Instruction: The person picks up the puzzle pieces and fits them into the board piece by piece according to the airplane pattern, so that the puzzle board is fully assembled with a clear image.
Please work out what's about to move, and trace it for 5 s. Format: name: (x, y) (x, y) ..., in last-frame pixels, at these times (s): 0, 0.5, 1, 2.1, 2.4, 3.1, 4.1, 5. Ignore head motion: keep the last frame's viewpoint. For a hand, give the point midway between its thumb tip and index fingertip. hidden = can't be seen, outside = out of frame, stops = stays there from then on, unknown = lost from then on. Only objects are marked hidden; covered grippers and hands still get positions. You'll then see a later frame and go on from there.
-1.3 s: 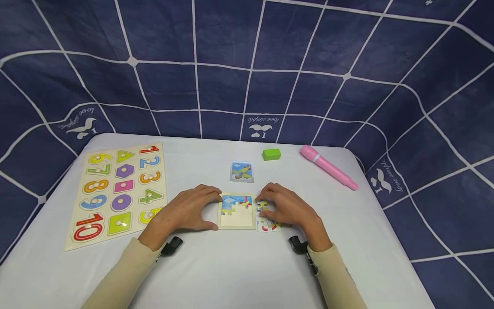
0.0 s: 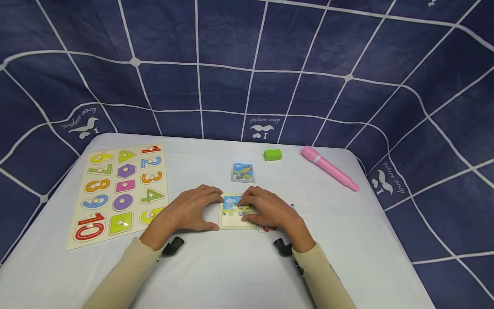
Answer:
right hand: (237, 215) (234, 216) (232, 216) (233, 214) (233, 215) (251, 208) (275, 206) (288, 211)

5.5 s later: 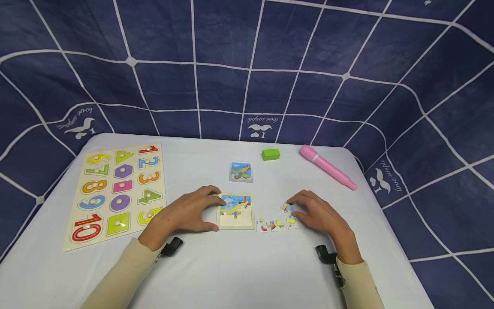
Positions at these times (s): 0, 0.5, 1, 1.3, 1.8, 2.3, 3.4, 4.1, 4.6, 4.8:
blue and yellow puzzle piece: (286, 208) (286, 207) (283, 206) (278, 206) (271, 207) (262, 208) (248, 211) stops
right hand: (290, 212) (289, 211) (284, 210) (279, 211) (272, 211) (262, 212) (245, 217) (245, 215) stops

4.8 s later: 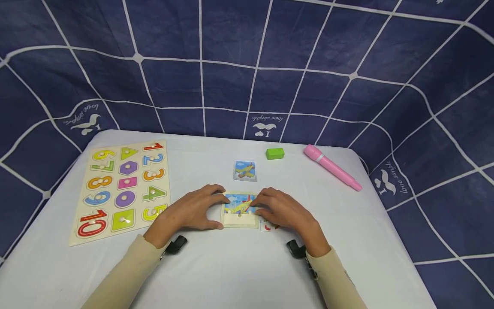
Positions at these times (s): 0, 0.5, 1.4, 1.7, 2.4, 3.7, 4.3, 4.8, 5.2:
white puzzle piece with red curve: (266, 226) (266, 226) (266, 225) (266, 225) (264, 222) (243, 220) (234, 219) stops
right hand: (252, 213) (261, 216) (262, 228) (261, 228) (260, 226) (239, 222) (229, 221) stops

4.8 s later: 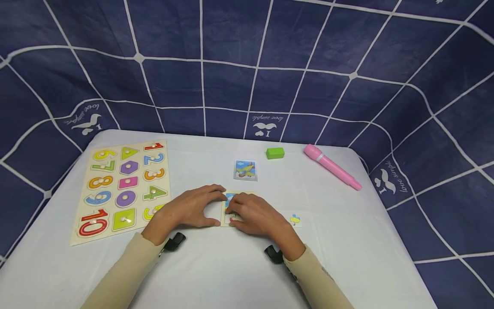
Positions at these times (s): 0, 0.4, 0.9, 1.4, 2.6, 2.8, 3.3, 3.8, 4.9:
puzzle piece with red and yellow stripes: hidden hidden hidden (278, 226) (279, 223) (279, 223) (275, 221) (266, 217) (247, 217)
right hand: (226, 221) (226, 220) (244, 216) (266, 214) (279, 228) (279, 228) (275, 225) (266, 221) (245, 221)

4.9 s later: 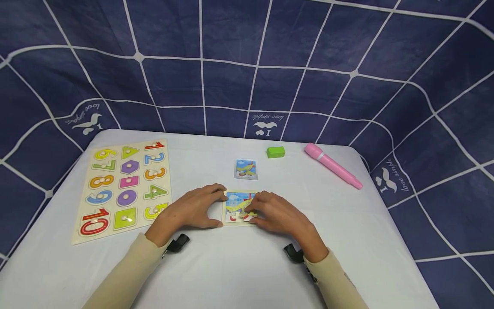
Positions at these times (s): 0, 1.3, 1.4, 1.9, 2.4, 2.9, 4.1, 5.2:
right hand: (246, 220) (238, 221) (238, 221) (239, 221) (247, 219) (259, 219) (284, 220) (293, 225)

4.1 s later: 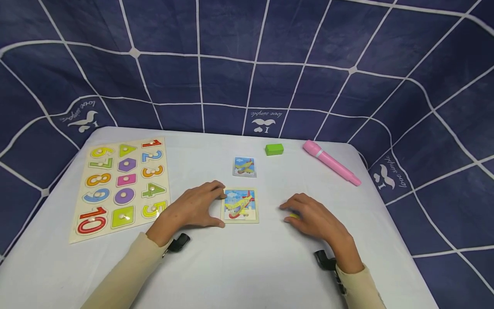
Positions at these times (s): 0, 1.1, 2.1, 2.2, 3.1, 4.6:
puzzle piece with yellow wing tip: (293, 216) (294, 217) (291, 215) (289, 214) (274, 212) (252, 213)
right hand: (283, 217) (292, 222) (286, 220) (285, 220) (269, 217) (247, 217)

